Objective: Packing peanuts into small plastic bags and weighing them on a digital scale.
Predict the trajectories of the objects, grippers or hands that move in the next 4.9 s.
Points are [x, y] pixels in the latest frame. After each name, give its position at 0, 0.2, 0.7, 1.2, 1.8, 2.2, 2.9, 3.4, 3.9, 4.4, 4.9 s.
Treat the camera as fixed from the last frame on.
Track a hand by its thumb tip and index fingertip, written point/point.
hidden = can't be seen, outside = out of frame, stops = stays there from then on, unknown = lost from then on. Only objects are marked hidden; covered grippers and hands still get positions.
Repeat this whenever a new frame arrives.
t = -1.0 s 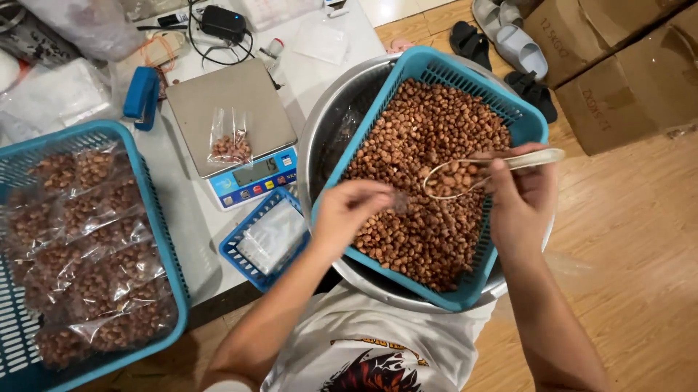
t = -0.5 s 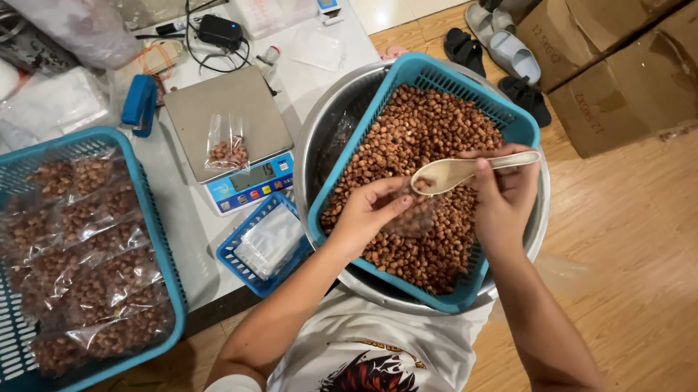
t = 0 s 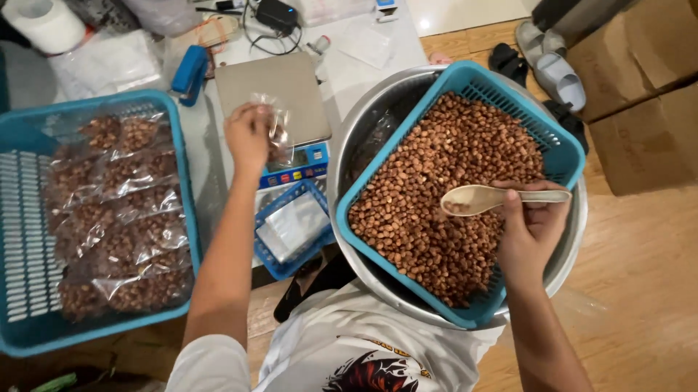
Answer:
cream plastic spoon: [499, 198] [498, 199] [519, 209] [482, 211] [498, 212] [504, 227] [476, 218] [492, 223] [470, 239] [523, 250] [545, 254]
small clear bag of peanuts: [247, 99] [237, 90] [405, 254] [285, 139] [284, 129] [284, 120] [289, 131] [292, 138] [349, 268] [111, 139] hidden
small clear bag of peanuts: [273, 128] [271, 131] [271, 131] [280, 129] [293, 127] [420, 263] [284, 125] stops
left hand: [261, 107]/[267, 106] [239, 90]/[226, 75] [401, 232]/[417, 219] [285, 121]/[290, 128] [264, 108]/[272, 108] [423, 248]/[435, 233] [273, 108]/[271, 108] [273, 133]/[292, 126] [352, 255]/[367, 250] [146, 147]/[116, 137] [104, 198]/[102, 178]
right hand: [514, 191]/[531, 191] [511, 192]/[526, 191] [536, 201]/[572, 209] [492, 205]/[505, 202] [514, 205]/[528, 205] [521, 218]/[538, 220] [492, 212]/[501, 212] [505, 218]/[519, 217] [481, 237]/[482, 251] [534, 242]/[522, 239] [557, 252]/[557, 250]

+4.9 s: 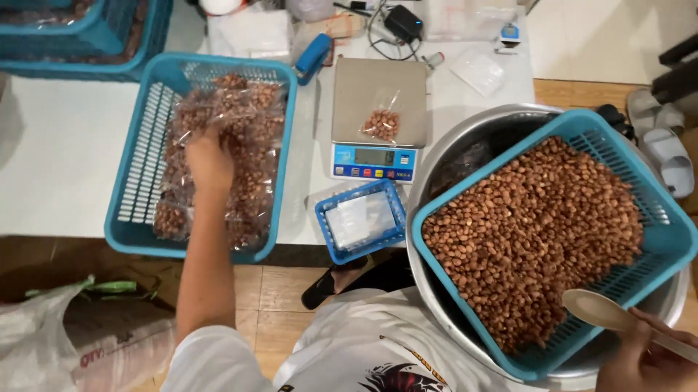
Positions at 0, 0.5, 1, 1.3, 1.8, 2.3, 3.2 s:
cream plastic spoon: [627, 323] [593, 285] [547, 252] [654, 268] [640, 266] [621, 291] [598, 212]
small clear bag of peanuts: [382, 121] [382, 121] [382, 121] [382, 121] [382, 121] [361, 88] hidden
small clear bag of peanuts: hidden [372, 217] [397, 211] [530, 260] [505, 242] [380, 125] [380, 125]
left hand: [218, 140]/[221, 122] [370, 224]/[382, 210] [413, 195]/[412, 194] [530, 257]/[537, 235] [519, 225]/[518, 223] [365, 82]/[360, 73] [380, 227]/[385, 218]
right hand: [643, 325]/[644, 324] [600, 281]/[622, 286] [562, 247]/[573, 249] [656, 261]/[684, 269] [659, 268]/[685, 278] [634, 289]/[643, 291] [609, 219]/[611, 221]

